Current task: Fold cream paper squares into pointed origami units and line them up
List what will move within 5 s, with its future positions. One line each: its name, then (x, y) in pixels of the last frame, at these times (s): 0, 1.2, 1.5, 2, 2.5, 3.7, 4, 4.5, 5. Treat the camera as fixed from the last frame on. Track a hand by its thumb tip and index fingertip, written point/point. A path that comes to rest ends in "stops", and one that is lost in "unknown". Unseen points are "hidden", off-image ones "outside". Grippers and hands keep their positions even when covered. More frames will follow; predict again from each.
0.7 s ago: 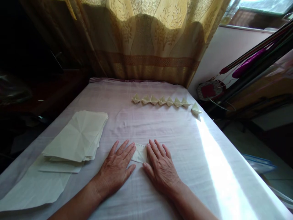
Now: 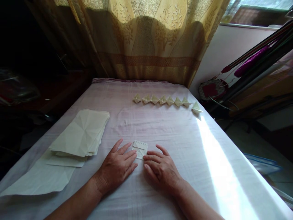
small folded cream paper: (140, 150) (137, 153) (137, 154) (137, 146) (138, 156) (139, 154) (139, 153) (140, 154) (140, 155)
left hand: (137, 163)/(140, 157) (138, 166)/(135, 147) (135, 162)/(136, 149) (128, 151)/(132, 150) (129, 151)/(134, 149) (136, 164)/(137, 158) (135, 160)/(135, 157) (133, 155)/(132, 155) (131, 153)/(130, 155)
right hand: (146, 164)/(141, 166) (145, 161)/(142, 157) (149, 157)/(144, 151) (152, 155)/(145, 144) (145, 162)/(141, 159) (142, 165)/(138, 162) (143, 161)/(139, 159) (146, 158)/(144, 156) (148, 152)/(147, 154)

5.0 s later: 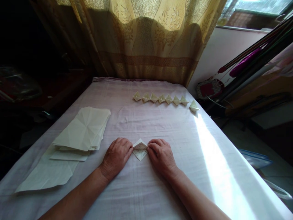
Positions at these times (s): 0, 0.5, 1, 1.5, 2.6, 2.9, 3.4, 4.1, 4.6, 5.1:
left hand: (132, 147)/(131, 149) (132, 145)/(131, 148) (135, 150)/(139, 148) (134, 147)/(133, 149) (133, 146)/(132, 147) (135, 147)/(141, 143) (135, 146)/(140, 143) (135, 145)/(140, 142) (127, 146)/(132, 140) (140, 159)/(144, 143)
right hand: (148, 147)/(147, 149) (147, 145)/(149, 149) (145, 150)/(141, 148) (145, 146)/(144, 147) (147, 144)/(149, 148) (147, 144)/(148, 147) (145, 144)/(148, 144) (150, 144)/(152, 142) stops

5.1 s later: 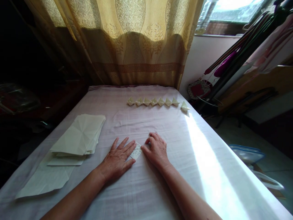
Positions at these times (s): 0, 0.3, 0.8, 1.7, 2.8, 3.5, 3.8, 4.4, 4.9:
small folded cream paper: (136, 151) (135, 150) (135, 150) (138, 138) (138, 153) (137, 151) stops
left hand: (134, 160)/(138, 145) (130, 158)/(134, 147) (131, 145)/(134, 141) (132, 137)/(129, 137) (131, 155)/(134, 156) (130, 152)/(129, 156) (130, 152)/(129, 156) (130, 152)/(129, 156) (129, 153)/(129, 153)
right hand: (143, 146)/(146, 144) (143, 146)/(145, 143) (142, 150)/(142, 149) (140, 148)/(143, 137) (144, 155)/(140, 154) (142, 148)/(143, 152) (142, 148)/(144, 151) (142, 147)/(145, 150) (142, 147)/(143, 149)

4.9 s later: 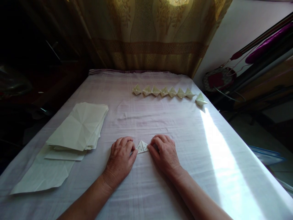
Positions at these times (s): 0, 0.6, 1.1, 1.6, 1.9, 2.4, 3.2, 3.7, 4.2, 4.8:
left hand: (135, 150)/(134, 150) (134, 151)/(144, 147) (141, 148)/(144, 146) (138, 150)/(141, 147) (133, 150)/(136, 147) (130, 152)/(143, 144) (133, 151)/(141, 140) (138, 153)/(141, 141) (138, 151)/(141, 141) (136, 147)/(137, 141)
right hand: (150, 145)/(151, 146) (146, 147)/(150, 146) (153, 146)/(151, 146) (153, 146)/(152, 147) (154, 146)/(152, 147) (152, 149)/(146, 144) (156, 154)/(151, 148) (150, 150)/(147, 146) (150, 149)/(147, 145) (153, 148)/(149, 146)

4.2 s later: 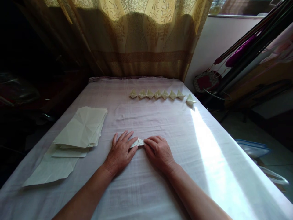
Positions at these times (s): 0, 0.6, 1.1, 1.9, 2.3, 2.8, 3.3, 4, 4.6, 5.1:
left hand: (136, 147)/(138, 139) (133, 142)/(134, 138) (133, 143)/(134, 140) (133, 144)/(135, 140) (133, 145)/(136, 141) (136, 146)/(136, 141) (134, 143)/(133, 147) (136, 145)/(137, 149) (136, 147)/(139, 144) (139, 150)/(142, 147)
right hand: (145, 144)/(143, 142) (148, 143)/(145, 141) (148, 143)/(145, 141) (148, 143)/(145, 141) (148, 143)/(145, 140) (147, 143)/(144, 141) (147, 143)/(148, 141) (143, 147)/(139, 144) (145, 148)/(137, 144) (147, 144)/(143, 144)

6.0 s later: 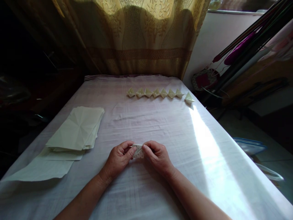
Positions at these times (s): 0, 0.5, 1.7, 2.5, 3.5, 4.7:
small folded cream paper: (138, 151) (138, 148) (139, 141) (139, 140) (138, 140) (139, 143)
left hand: (137, 148)/(138, 147) (134, 146)/(135, 145) (140, 153)/(140, 142) (140, 154)/(142, 143) (139, 155)/(142, 142) (138, 148)/(140, 140)
right hand: (144, 145)/(143, 153) (142, 141)/(141, 146) (144, 140)/(138, 134) (150, 146)/(142, 139) (146, 143)/(138, 134) (144, 142)/(138, 135)

